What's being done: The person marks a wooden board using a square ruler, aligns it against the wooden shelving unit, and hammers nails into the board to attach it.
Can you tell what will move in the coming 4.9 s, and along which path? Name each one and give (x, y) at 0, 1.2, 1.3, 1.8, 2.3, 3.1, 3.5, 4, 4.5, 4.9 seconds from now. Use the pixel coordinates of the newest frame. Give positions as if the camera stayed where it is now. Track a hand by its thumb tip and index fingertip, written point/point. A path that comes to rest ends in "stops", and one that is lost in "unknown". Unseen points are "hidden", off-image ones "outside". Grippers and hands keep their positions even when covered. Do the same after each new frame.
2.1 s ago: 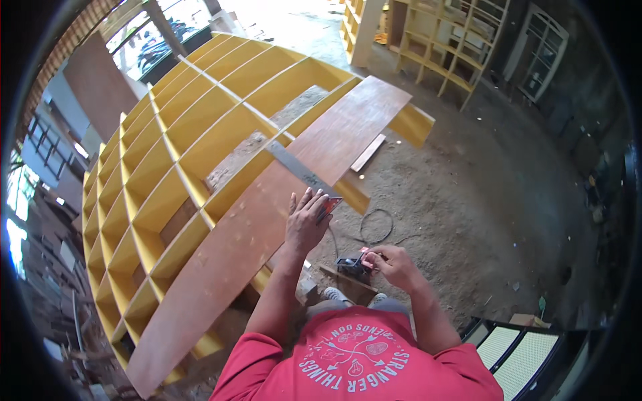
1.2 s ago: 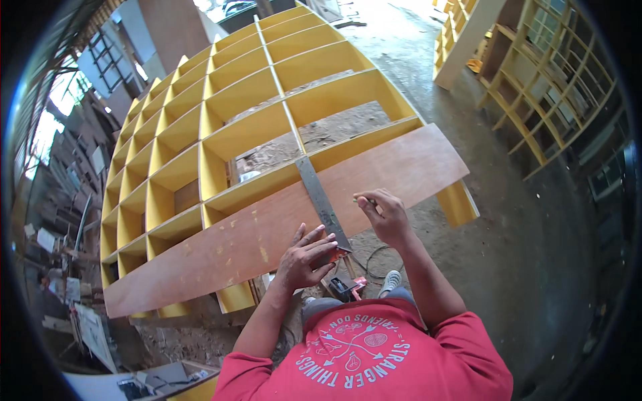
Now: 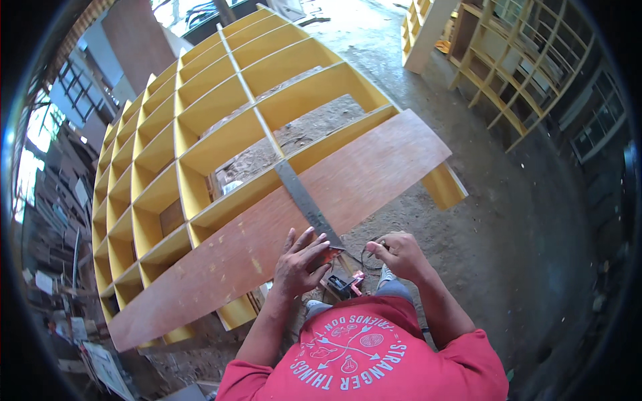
metal try square with red handle: (311, 209) (432, 134) (432, 133) (431, 133) (433, 133) (425, 169) (343, 204) (221, 349) (196, 376) (133, 280)
small green pencil: (375, 251) (470, 174) (469, 166) (422, 113) (416, 115) hidden hidden hidden hidden hidden
left hand: (328, 266)/(329, 245) (437, 183)/(437, 163) (438, 182)/(438, 163) (437, 183)/(436, 164) (439, 182)/(440, 164) (432, 233)/(436, 211) (384, 274)/(375, 257) (292, 365)/(278, 356) (256, 391)/(244, 385) (213, 378)/(210, 374)
right hand: (370, 246)/(376, 251) (472, 169)/(467, 174) (471, 160)/(465, 166) (422, 110)/(418, 114) (415, 111)/(413, 117) (434, 205)/(427, 209) (378, 243)/(371, 246) (268, 357)/(271, 354) (219, 374)/(227, 372) (148, 261)/(159, 268)

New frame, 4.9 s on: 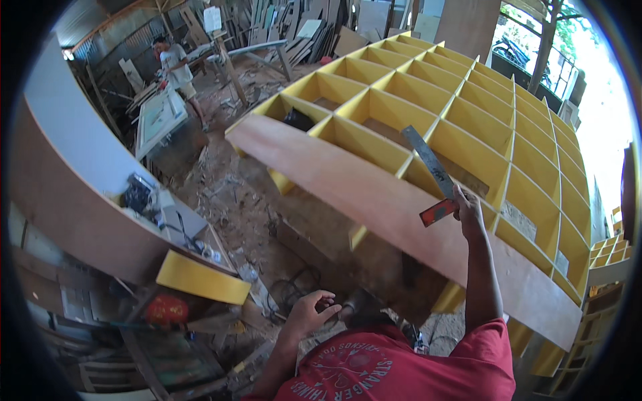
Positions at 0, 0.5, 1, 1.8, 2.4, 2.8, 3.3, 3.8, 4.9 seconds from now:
long plywood board: (401, 216) (401, 216) (394, 242) (366, 243) (321, 283) (335, 278) (337, 270) (342, 269) (352, 226)
metal try square with red handle: (435, 172) (412, 149) stops
left hand: (340, 310)/(332, 298) (326, 250)/(321, 244) (313, 207)/(311, 207) (289, 199)/(300, 212) (247, 211)/(264, 219) (270, 216)/(273, 207) (265, 199)/(272, 200) (260, 175)/(257, 174) (291, 119)/(283, 131)
right hand: (456, 185)/(453, 200) (424, 156)/(430, 167) (430, 190)/(431, 195) (409, 217)/(433, 228) (320, 245)/(348, 248) (328, 246)/(344, 248) (336, 244)/(344, 247) (400, 251)/(417, 257) (492, 234)/(486, 260)

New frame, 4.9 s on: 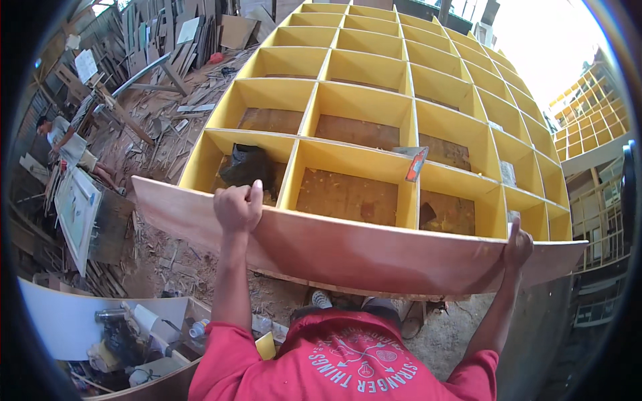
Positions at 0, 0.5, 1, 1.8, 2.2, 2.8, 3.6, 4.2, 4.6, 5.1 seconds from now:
long plywood board: (376, 258) (364, 224) (315, 217) (307, 212) stops
black plastic bag: (249, 166) (249, 166) (249, 166) (216, 236) (219, 254) (334, 206) (329, 228) (354, 223) stops
hammer: hidden hidden hidden (241, 251) (254, 284) (364, 247) (405, 248) stops
left hand: (257, 182)/(251, 202) (226, 171)/(222, 179) (250, 209)/(246, 201) (230, 265)/(227, 252) (223, 301)/(223, 288) (285, 261)/(290, 238) (318, 227)/(325, 208) (355, 216)/(364, 209) (357, 213)/(361, 208) (355, 220)/(357, 214)
right hand: (519, 220)/(513, 237) (478, 191)/(482, 203) (371, 225)/(376, 222) (257, 265)/(267, 265) (261, 293)/(270, 262) (387, 230)/(392, 220) (350, 228)/(359, 201) (359, 235)/(374, 208) (362, 231)/(374, 213) (362, 231)/(373, 214)

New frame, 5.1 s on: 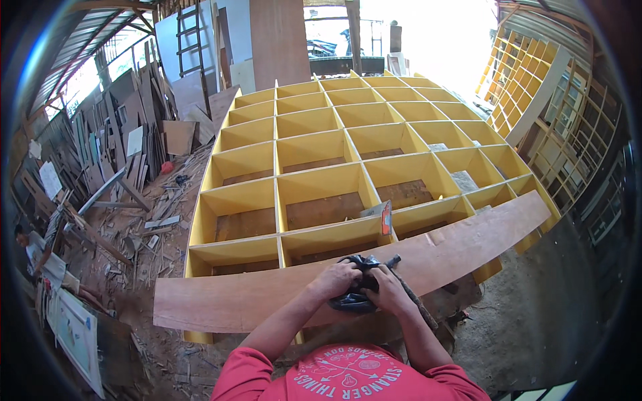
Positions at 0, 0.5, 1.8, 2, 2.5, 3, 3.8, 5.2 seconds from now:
long plywood board: (409, 265) (409, 265) (409, 265) (409, 265) (409, 265) (409, 265) (409, 265) (327, 278)
black plastic bag: (358, 286) (355, 285) (339, 284) (347, 305) (356, 327) (355, 322) stops
hammer: (409, 290) (409, 290) (409, 290) (409, 290) (409, 290) (402, 279) (376, 282) (372, 274)
bunch of nails: hidden hidden (219, 298) (219, 293) (226, 294) (233, 296) (266, 283) (266, 283)
left hand: (355, 284)/(355, 278) (350, 275)/(348, 271) (222, 299)/(227, 303) (222, 294)/(225, 297) (229, 293)/(228, 290) (229, 299)/(225, 285) (232, 301)/(228, 298) (179, 300)/(180, 303)
right hand: (366, 290)/(369, 273) (363, 289)/(367, 271) (339, 301)/(353, 265) (355, 321)/(351, 308) (350, 327)/(360, 309) (403, 298)/(412, 287) (366, 298)/(374, 301) (364, 284)/(375, 282)

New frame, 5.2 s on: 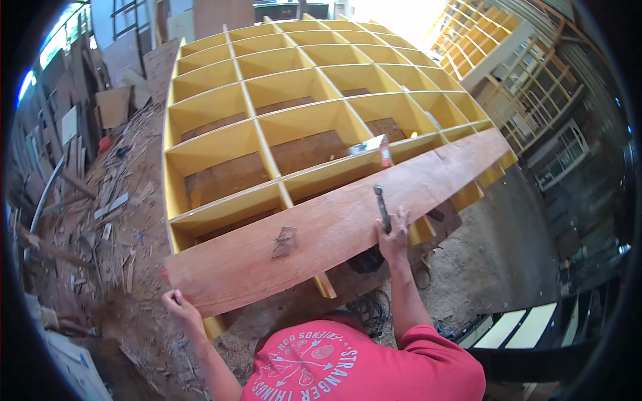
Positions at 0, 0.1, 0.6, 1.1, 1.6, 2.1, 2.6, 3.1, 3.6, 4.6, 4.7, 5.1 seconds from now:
long plywood board: (356, 219) (344, 224) (329, 230) (322, 235) (365, 214) (385, 202) (388, 199) (341, 219) (311, 230) (308, 236) (308, 235) (315, 235)
hammer: (383, 211) (387, 210) (390, 208) (354, 215) (450, 205) (451, 206) (446, 200) (453, 199) (285, 245) (244, 248) stops
left hand: (175, 291)/(176, 294) (178, 290)/(177, 293) (189, 285)/(188, 288) (191, 283)/(191, 285) (179, 278)/(178, 279) (168, 281)/(168, 283) (171, 278)/(171, 281) (176, 273)/(177, 275) (169, 275)/(167, 270) (176, 245)/(176, 244) stops
right hand: (379, 222)/(388, 218) (381, 222)/(391, 217) (385, 221)/(394, 219) (352, 230)/(362, 234) (438, 203)/(443, 212) (436, 201)/(444, 205) (432, 196)/(441, 200) (436, 199)/(444, 205) (286, 261)/(293, 266) (240, 263)/(251, 273) stops

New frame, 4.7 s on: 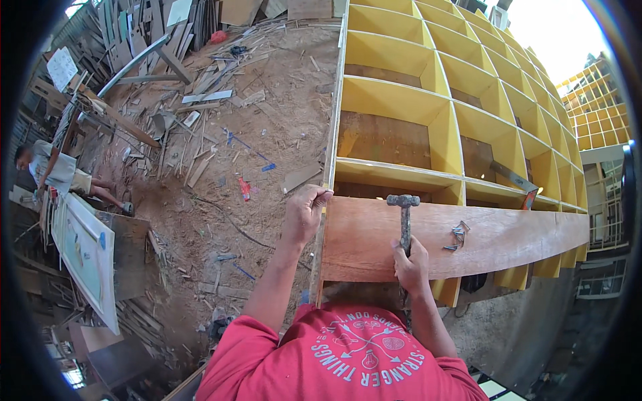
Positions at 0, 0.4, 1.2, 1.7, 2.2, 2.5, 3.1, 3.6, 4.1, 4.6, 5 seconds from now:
long plywood board: (456, 239) (457, 239) (462, 234) (462, 234) (462, 234) (462, 234) (462, 234) (462, 234) (462, 234) (462, 234) (463, 226)
hammer: (405, 227) (402, 227) (362, 205) (373, 202) (369, 206) (369, 204) (372, 208) (361, 208) (405, 234) (488, 271) (474, 248)
left hand: (331, 194)/(328, 192) (330, 195)/(327, 193) (333, 197)/(329, 195) (327, 196)/(328, 196) (329, 200)/(328, 199) (330, 202)/(330, 200) (331, 203)/(329, 201) (329, 204)/(328, 200) (333, 211)/(334, 202) (415, 266)/(422, 259) (411, 255)/(416, 248)
right hand: (394, 241)/(399, 254) (392, 241)/(398, 253) (364, 221)/(366, 194) (376, 220)/(380, 201) (374, 221)/(378, 203) (374, 222)/(378, 204) (374, 225)/(380, 198) (367, 225)/(373, 201) (404, 250)/(411, 238) (478, 281)/(478, 276) (472, 271)/(469, 254)

